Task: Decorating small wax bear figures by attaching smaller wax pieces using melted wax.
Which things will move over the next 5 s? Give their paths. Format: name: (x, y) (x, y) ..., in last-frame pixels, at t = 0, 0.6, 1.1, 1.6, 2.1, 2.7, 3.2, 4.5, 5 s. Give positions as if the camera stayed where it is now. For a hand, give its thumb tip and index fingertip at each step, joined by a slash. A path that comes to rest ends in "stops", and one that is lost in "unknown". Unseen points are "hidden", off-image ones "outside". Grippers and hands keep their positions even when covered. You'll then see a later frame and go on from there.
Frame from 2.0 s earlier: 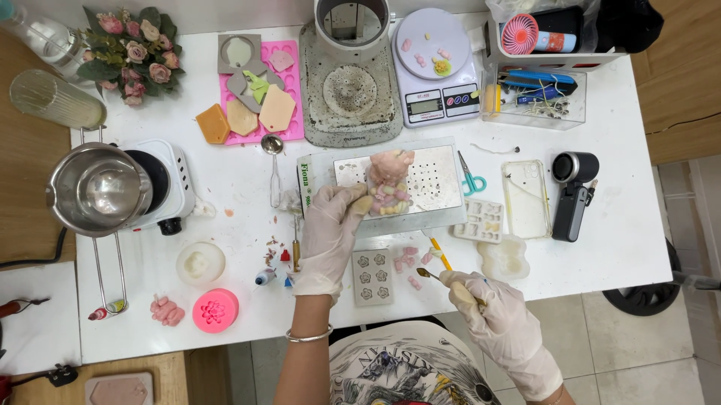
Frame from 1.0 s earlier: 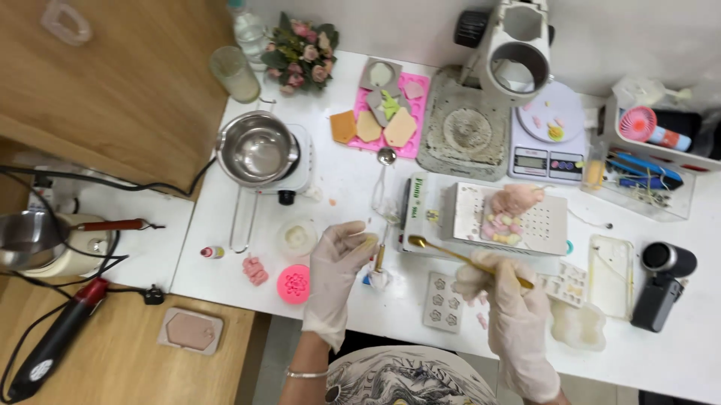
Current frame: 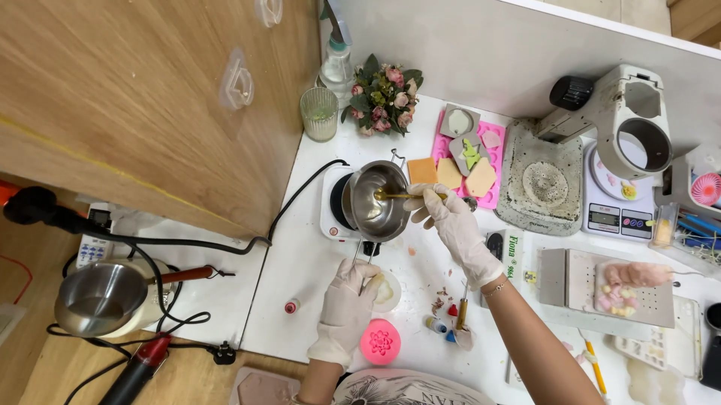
long gold spoon: (410, 196) (420, 214) (503, 248) (685, 345) outside outside (720, 320) outside outside
small yellow-green wax piece: hidden hidden hidden hidden (643, 315) (598, 333) (565, 336) (569, 337) (572, 339)
left hand: (378, 280)/(376, 274) (382, 283)/(379, 277) (389, 280)/(389, 272) (416, 294)/(403, 278) (660, 329)/(636, 303) (611, 343)/(594, 322) (583, 348)/(561, 327) (585, 350)/(563, 329) (588, 353)/(566, 331)
right hand: (429, 192)/(412, 193) (453, 204)/(430, 210) (558, 252)/(519, 247) outside/(707, 350) outside outside outside outside outside

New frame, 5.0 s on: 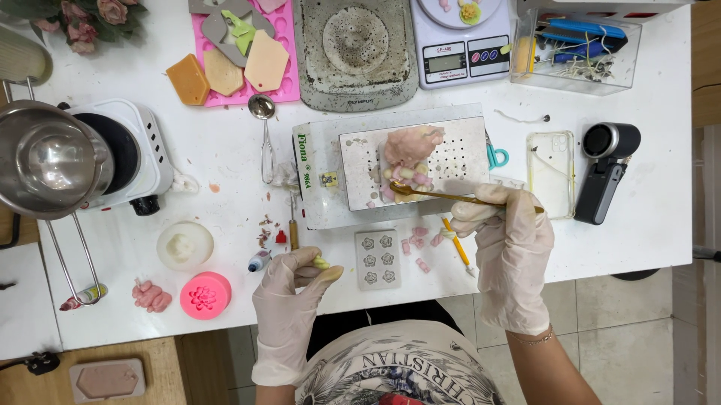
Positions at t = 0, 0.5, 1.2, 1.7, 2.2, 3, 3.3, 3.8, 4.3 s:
long gold spoon: (466, 199) (474, 214) (475, 214) (491, 213) (523, 219) (525, 219) stops
small yellow-green wax piece: (321, 262) (319, 260) (344, 250) (393, 210) (401, 192) stops
left hand: (339, 273)/(318, 255) (336, 272)/(315, 249) (360, 264)/(338, 234) (408, 225)/(394, 189) (404, 202)/(402, 171) (404, 207)/(393, 168) (382, 189)/(371, 164) (408, 183)/(377, 153) (406, 185)/(378, 156)
right hand: (521, 190)/(485, 195) (533, 209)/(495, 214) (538, 209)/(495, 212) (564, 210)/(520, 211) (604, 225)/(556, 220) stops

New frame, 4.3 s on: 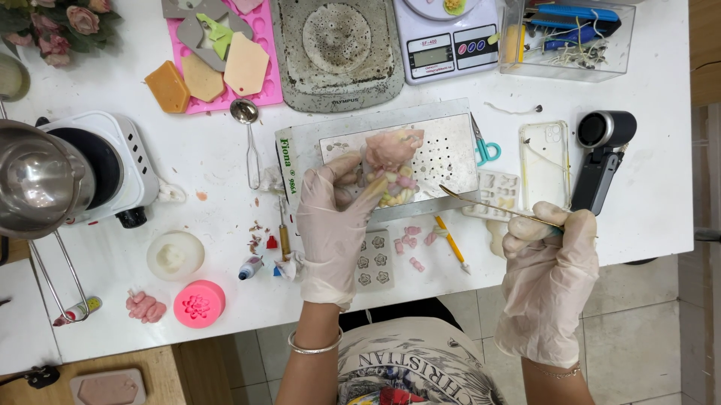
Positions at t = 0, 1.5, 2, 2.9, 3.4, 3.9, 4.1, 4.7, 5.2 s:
long gold spoon: (515, 213) (82, 166) (95, 166) (438, 282) (478, 225) (462, 207) (461, 205) (462, 207) (462, 227)
steel melting pot with wire handle: (32, 178) (32, 165) (30, 161) (32, 177) stops
left hand: (386, 186)/(357, 157) (95, 255)/(112, 261) (100, 252)/(113, 260) (46, 309)/outside (382, 252)/(376, 208) (392, 243)/(379, 199) stops
right hand: (593, 219)/(547, 213) (67, 165)/(76, 162) (116, 149)/(110, 156) (491, 303)/(458, 285) (539, 244)/(502, 237) (519, 220)/(482, 210) (516, 225)/(483, 206) (511, 242)/(485, 215) (506, 263)/(483, 232)

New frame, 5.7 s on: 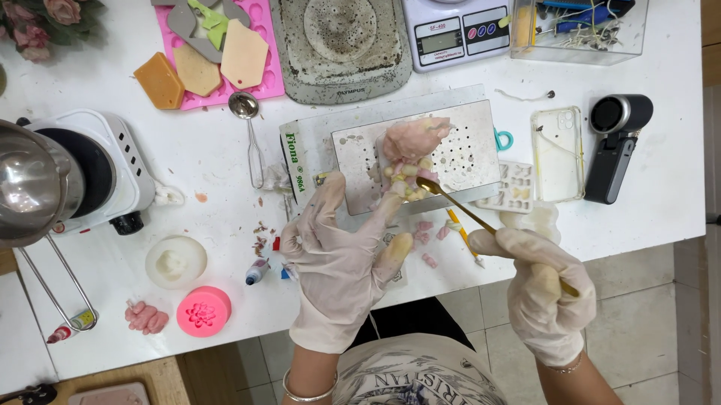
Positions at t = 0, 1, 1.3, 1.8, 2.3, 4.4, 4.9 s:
long gold spoon: (496, 233) (469, 246) (467, 245) (528, 286) (521, 246) (195, 259) (58, 187)
left hand: (410, 240)/(393, 196) (408, 239)/(393, 192) (410, 240)/(391, 193) (357, 273)/(332, 224) (202, 350)/(169, 335) unknown
right hand: (539, 261)/(505, 249) (491, 282)/(481, 250) (485, 275)/(484, 248) (599, 326)/(554, 293) (581, 252)/(534, 250) (211, 285)/(194, 279) (23, 201)/(43, 195)

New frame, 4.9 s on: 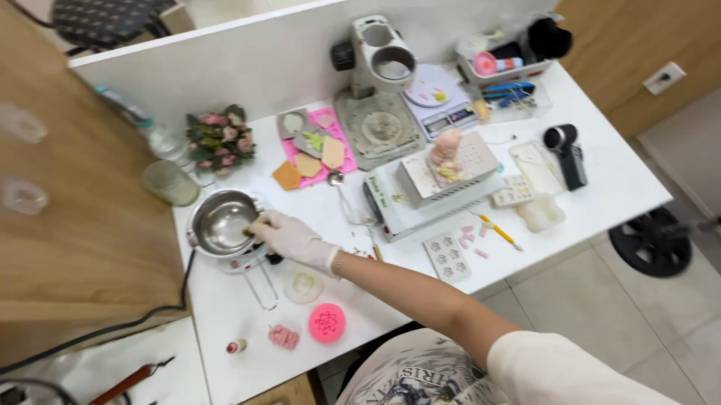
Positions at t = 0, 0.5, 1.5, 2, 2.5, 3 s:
right hand: (254, 227)/(255, 231) (407, 276)/(401, 266) (516, 257)/(526, 255) (515, 254)/(525, 252) (505, 248)/(500, 236) (538, 216)/(536, 213)

